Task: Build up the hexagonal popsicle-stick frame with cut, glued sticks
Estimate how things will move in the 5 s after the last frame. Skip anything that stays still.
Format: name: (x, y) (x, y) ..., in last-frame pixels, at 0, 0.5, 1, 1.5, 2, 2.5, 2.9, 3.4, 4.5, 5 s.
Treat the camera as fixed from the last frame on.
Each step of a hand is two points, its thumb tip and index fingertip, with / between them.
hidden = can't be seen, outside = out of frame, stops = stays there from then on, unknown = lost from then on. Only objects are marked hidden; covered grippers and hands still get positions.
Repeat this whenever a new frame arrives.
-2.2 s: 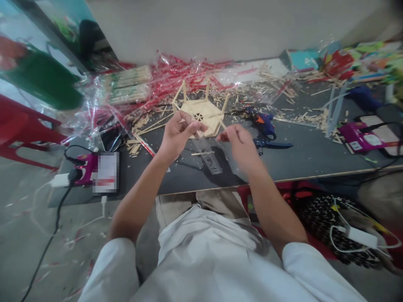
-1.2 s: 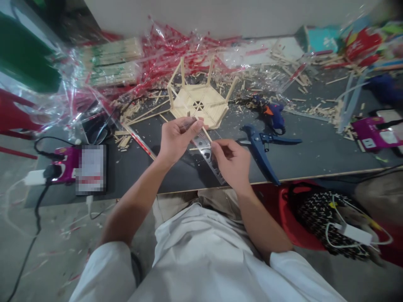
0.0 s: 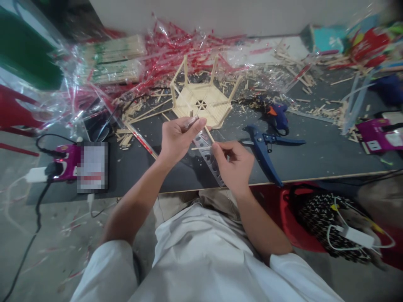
thin wooden stick: (209, 135) (210, 135) (208, 137) (209, 135) (208, 135) (208, 134) (207, 135) (208, 135) (206, 135) (222, 138)
left hand: (208, 120)/(207, 129) (208, 121)/(206, 130) (209, 117)/(203, 125) (208, 115)/(202, 124) (207, 114)/(202, 123) (208, 115)/(203, 125) (208, 117)/(203, 124) (208, 115)/(202, 124) (203, 117)/(197, 125) (210, 139)/(222, 131)
right hand: (215, 145)/(213, 150) (215, 146)/(213, 149) (213, 150)/(210, 151) (214, 149)/(212, 153) (212, 148)/(211, 151) (212, 147)/(212, 153) (212, 149)/(212, 153) (212, 148)/(213, 154) (212, 147)/(214, 151) (227, 145)/(226, 149)

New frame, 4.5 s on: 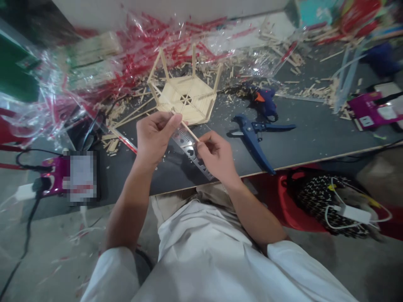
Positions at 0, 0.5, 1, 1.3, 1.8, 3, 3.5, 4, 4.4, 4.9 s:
thin wooden stick: (190, 133) (207, 134) (209, 140) (208, 139) (206, 141) (202, 133) stops
blue cutting pliers: (253, 135) (253, 135) (253, 135) (253, 135) (253, 135) (253, 135) (251, 137) (246, 132) (245, 124) (249, 127)
left hand: (183, 115)/(180, 123) (195, 136)/(206, 126) (199, 139)/(198, 143) (199, 138)/(198, 142) (197, 140)/(197, 142) (191, 139)/(196, 136) (195, 139)/(198, 137) stops
right hand: (198, 144)/(200, 148) (213, 140)/(213, 144) (212, 149)/(212, 152) (211, 146)/(212, 150) (208, 147)/(210, 151) (240, 135)/(239, 125) (248, 148)/(259, 122) (251, 140)/(253, 125) (248, 130)/(244, 122) (243, 136)/(250, 117)

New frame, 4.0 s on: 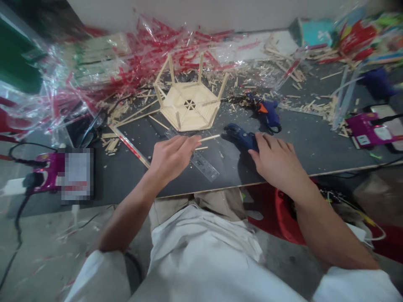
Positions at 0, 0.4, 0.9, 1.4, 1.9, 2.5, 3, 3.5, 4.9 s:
clear plastic stencil ruler: (196, 159) (196, 159) (196, 159) (196, 159) (194, 159) (198, 161) (193, 166) (191, 166) (186, 159)
thin wooden stick: (208, 138) (208, 137) (207, 137) (204, 150) (195, 148) (200, 137) (189, 142) (188, 145) (185, 139)
blue cutting pliers: (248, 141) (247, 132) (251, 136) stops
left hand: (197, 144)/(199, 141) (196, 144)/(199, 141) (197, 145)/(199, 140) (193, 148)/(195, 149) (180, 143)/(170, 135) (188, 139)/(182, 126) (187, 132)/(183, 129) (188, 133)/(184, 129) (180, 119)/(175, 119)
right hand: (252, 149)/(255, 134) (251, 139)/(246, 131) (245, 145)/(253, 126) (206, 151)/(207, 155) (209, 150)/(208, 154) (207, 145)/(208, 152) (194, 156)/(191, 158) (191, 157)/(189, 157) (194, 155)/(193, 156)

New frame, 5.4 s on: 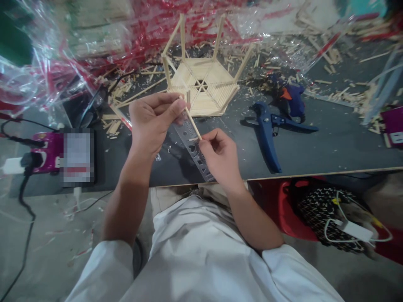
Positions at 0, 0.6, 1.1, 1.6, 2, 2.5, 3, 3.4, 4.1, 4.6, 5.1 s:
clear plastic stencil ruler: (193, 148) (193, 148) (193, 148) (193, 148) (185, 146) (176, 138) stops
thin wooden stick: (193, 123) (193, 123) (193, 123) (193, 124) (207, 125) (215, 140) (209, 138) (208, 137) (211, 135) (214, 135) (214, 126)
left hand: (188, 99)/(183, 99) (187, 101)/(182, 98) (190, 101)/(183, 99) (191, 101)/(183, 101) (175, 97)/(170, 97) (207, 133)/(211, 133) (196, 135)/(196, 143) (194, 133)/(195, 140) (203, 132)/(198, 137) (209, 136)/(208, 135) (207, 133)/(209, 127)
right hand: (200, 142)/(203, 145) (200, 142)/(204, 145) (200, 141)/(203, 147) (199, 142)/(205, 147) (209, 138)/(214, 143) (219, 147)/(225, 150) (212, 145)/(219, 147) (211, 142)/(220, 144) (214, 140)/(221, 143) (217, 138)/(222, 142) (249, 136)/(271, 112)

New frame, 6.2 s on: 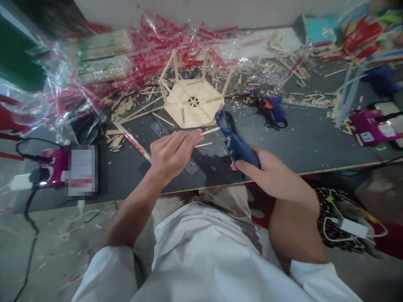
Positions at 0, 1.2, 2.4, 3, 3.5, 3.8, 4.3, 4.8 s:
thin wooden stick: (207, 132) (208, 132) (198, 134) (198, 134) (195, 131) (196, 112) (210, 96) (212, 101)
blue cutting pliers: (237, 145) (216, 152) (214, 146) (215, 145) (251, 143) (266, 137) (269, 133) (280, 129)
left hand: (200, 139)/(201, 134) (197, 141)/(200, 138) (197, 139)/(200, 134) (199, 138)/(202, 134) (194, 134)/(195, 133) (198, 117)/(202, 116) (206, 103)/(202, 111) (210, 105)/(206, 112)
right hand: (232, 160)/(232, 159) (212, 170)/(212, 153) (210, 158)/(219, 167) (211, 155)/(219, 165) (247, 154)/(257, 163) (262, 147)/(279, 138) (263, 141)/(276, 126) (214, 107)/(213, 106)

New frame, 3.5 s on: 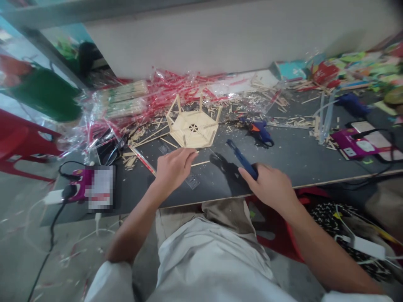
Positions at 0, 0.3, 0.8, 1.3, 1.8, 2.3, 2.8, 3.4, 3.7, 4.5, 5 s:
thin wooden stick: (195, 152) (195, 138) (206, 125) (208, 129) (201, 131) (199, 130) (200, 133) (199, 133) (199, 134) (201, 133) (206, 132)
blue cutting pliers: (244, 160) (257, 155) (258, 151) stops
left hand: (194, 155)/(195, 154) (197, 142)/(200, 141) (202, 131)/(201, 136) (206, 132)/(204, 137) (191, 122)/(188, 128) (186, 139)/(184, 134) (184, 137)/(185, 135) (187, 140)/(186, 134) (186, 140)/(185, 135) (191, 137)/(188, 137) (208, 138)/(200, 144)
right hand: (241, 170)/(252, 178) (255, 164)/(270, 155) (254, 158)/(265, 145) (209, 134)/(208, 133) (210, 132)/(209, 134) stops

